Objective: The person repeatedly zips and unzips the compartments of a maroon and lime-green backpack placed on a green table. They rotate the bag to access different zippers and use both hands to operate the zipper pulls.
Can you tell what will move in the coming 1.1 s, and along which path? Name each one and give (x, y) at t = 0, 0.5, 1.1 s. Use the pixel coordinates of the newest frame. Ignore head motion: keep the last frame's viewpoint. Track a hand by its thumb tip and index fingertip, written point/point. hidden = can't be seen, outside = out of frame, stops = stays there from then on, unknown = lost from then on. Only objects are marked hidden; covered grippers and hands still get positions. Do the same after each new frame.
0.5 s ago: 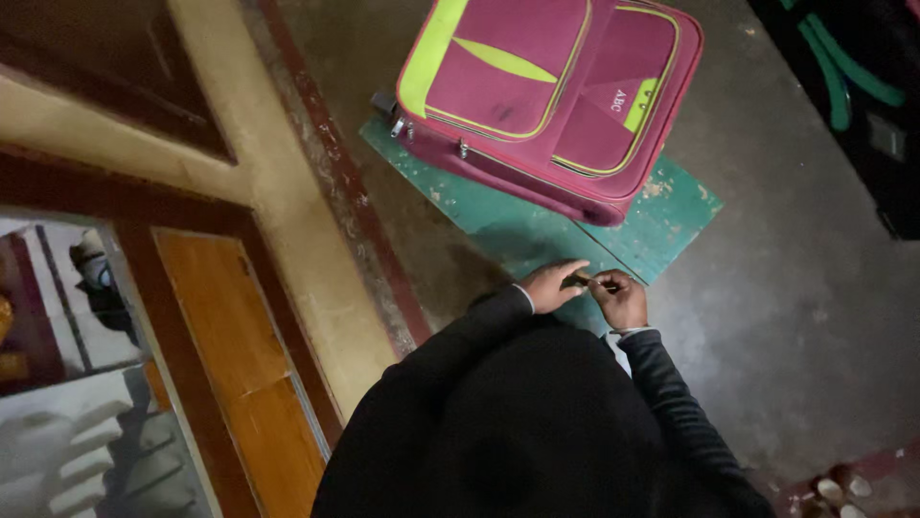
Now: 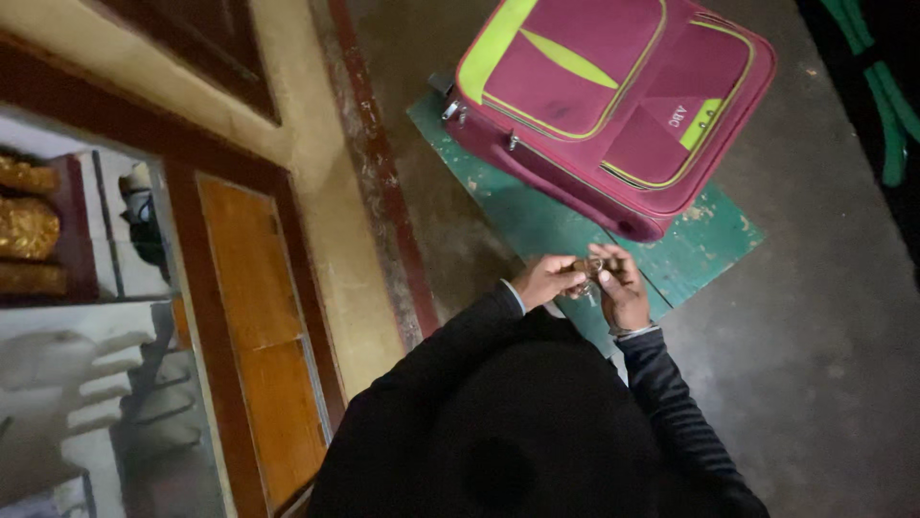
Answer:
small padlock with keys on a ring: (591, 269) (506, 232) (449, 197)
left hand: (583, 275)/(590, 278) (507, 228)/(501, 245) (429, 146)/(427, 143)
right hand: (604, 274)/(601, 254) (516, 214)/(496, 214) (465, 185)/(463, 182)

